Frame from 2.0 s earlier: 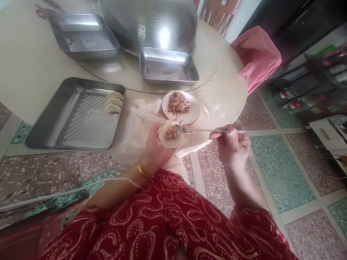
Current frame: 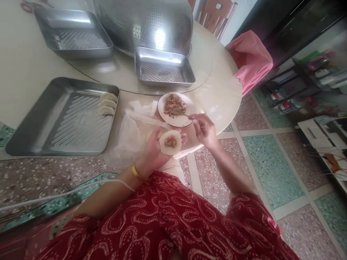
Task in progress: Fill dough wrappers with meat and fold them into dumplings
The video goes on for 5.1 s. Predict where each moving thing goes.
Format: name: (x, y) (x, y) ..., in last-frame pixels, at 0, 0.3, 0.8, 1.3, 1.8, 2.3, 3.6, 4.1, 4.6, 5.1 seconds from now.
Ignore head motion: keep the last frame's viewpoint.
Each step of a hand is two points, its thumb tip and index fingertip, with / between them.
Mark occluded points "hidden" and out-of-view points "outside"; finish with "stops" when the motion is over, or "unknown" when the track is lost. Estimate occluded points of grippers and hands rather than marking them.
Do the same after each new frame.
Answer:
metal spoon: (188, 116) (185, 120) (182, 119) (189, 121) (193, 130) (194, 145) (191, 148) (193, 146) (194, 142) (189, 149)
left hand: (161, 128)/(180, 129) (160, 127)/(178, 129) (159, 127)/(178, 129) (160, 129)/(178, 131) (159, 125)/(176, 127) (158, 125)/(175, 127) (157, 123)/(177, 124) stops
right hand: (193, 120)/(188, 118) (188, 124)/(183, 122) (185, 122)/(180, 121) (194, 124)/(189, 124) (206, 130)/(200, 129) (208, 157)/(206, 155) (208, 160)/(206, 159) (207, 157)/(206, 155) (207, 153)/(205, 151) (205, 159)/(204, 158)

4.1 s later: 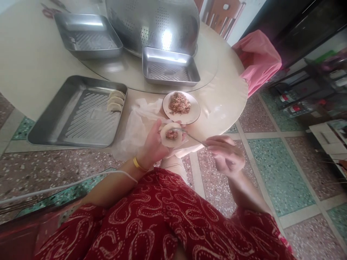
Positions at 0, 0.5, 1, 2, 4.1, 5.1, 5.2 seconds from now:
metal spoon: (195, 139) (196, 135) (192, 142) (193, 120) stops
round dough wrapper with meat filling: (171, 135) (172, 134) (172, 133) (185, 136) (184, 129) (192, 144) (191, 143)
left hand: (161, 119)/(180, 121) (161, 119)/(180, 120) (161, 118)/(180, 120) (179, 119)/(195, 123) (173, 109)/(195, 114) (180, 121)/(201, 135) (179, 122)/(205, 131)
right hand: (209, 152)/(208, 149) (209, 148)/(208, 144) (208, 154)/(206, 151) (231, 115)/(222, 111) unknown

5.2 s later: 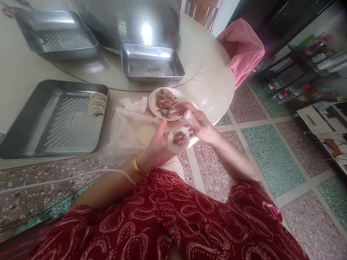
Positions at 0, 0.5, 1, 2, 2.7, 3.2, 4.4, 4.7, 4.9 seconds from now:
round dough wrapper with meat filling: (179, 139) (183, 138) (183, 135) (181, 142) (180, 139) (179, 138) (175, 132) (178, 132) (179, 135)
left hand: (164, 120)/(191, 126) (171, 118)/(196, 125) (171, 115)/(194, 123) (166, 117)/(194, 124) (167, 116)/(195, 124) (163, 114)/(193, 122) (160, 111)/(189, 119) (164, 108)/(191, 115) (166, 109)/(193, 116)
right hand: (188, 111)/(173, 110) (212, 102)/(204, 103) unknown

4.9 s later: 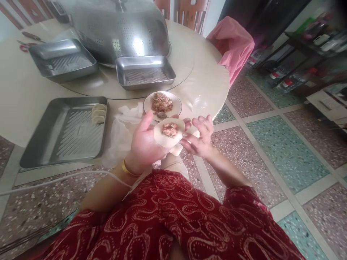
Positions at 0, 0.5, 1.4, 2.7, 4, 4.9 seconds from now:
round dough wrapper with meat filling: (169, 132) (171, 134) (173, 140) (172, 136) (156, 138) (155, 137)
right hand: (178, 140)/(178, 135) (176, 144)/(176, 139) (171, 147)/(169, 151) (172, 137)/(169, 135) (161, 133)/(157, 132) (163, 134)/(159, 133)

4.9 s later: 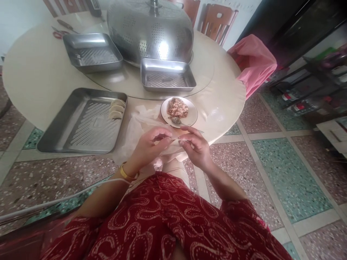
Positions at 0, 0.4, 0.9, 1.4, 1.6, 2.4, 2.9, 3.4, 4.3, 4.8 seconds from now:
round dough wrapper with meat filling: (173, 144) (171, 145) (172, 149) (170, 149) (170, 149) (168, 148) (165, 150) (168, 149) (172, 144) (175, 144)
left hand: (170, 139)/(171, 137) (169, 140)/(169, 141) (171, 144)/(173, 145) (168, 146)/(169, 146) (167, 145)/(165, 148) (170, 150)/(169, 147) (167, 146)/(169, 149) (164, 149)/(162, 151) (170, 140)/(171, 138) (174, 142)/(175, 139)
right hand: (181, 142)/(178, 140) (178, 145)/(175, 145) (177, 148)/(175, 147) (178, 145)/(174, 145) (177, 146)/(173, 145) (174, 147)/(170, 146) (174, 147)/(169, 146) (175, 144)/(170, 144) (179, 139)/(176, 135) (181, 138)/(175, 140)

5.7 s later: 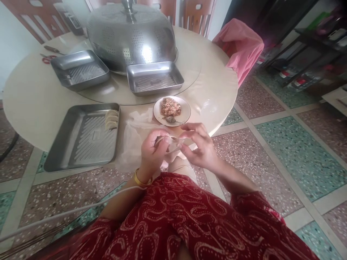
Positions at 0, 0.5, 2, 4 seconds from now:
round dough wrapper with meat filling: (171, 144) (176, 144) (177, 144) (199, 157)
left hand: (167, 137)/(167, 137) (175, 142)/(175, 137) (176, 140)/(177, 137) (202, 164)/(201, 164)
right hand: (178, 142)/(177, 137) (184, 139)/(182, 139) (183, 144)/(181, 143) (201, 136)/(192, 144)

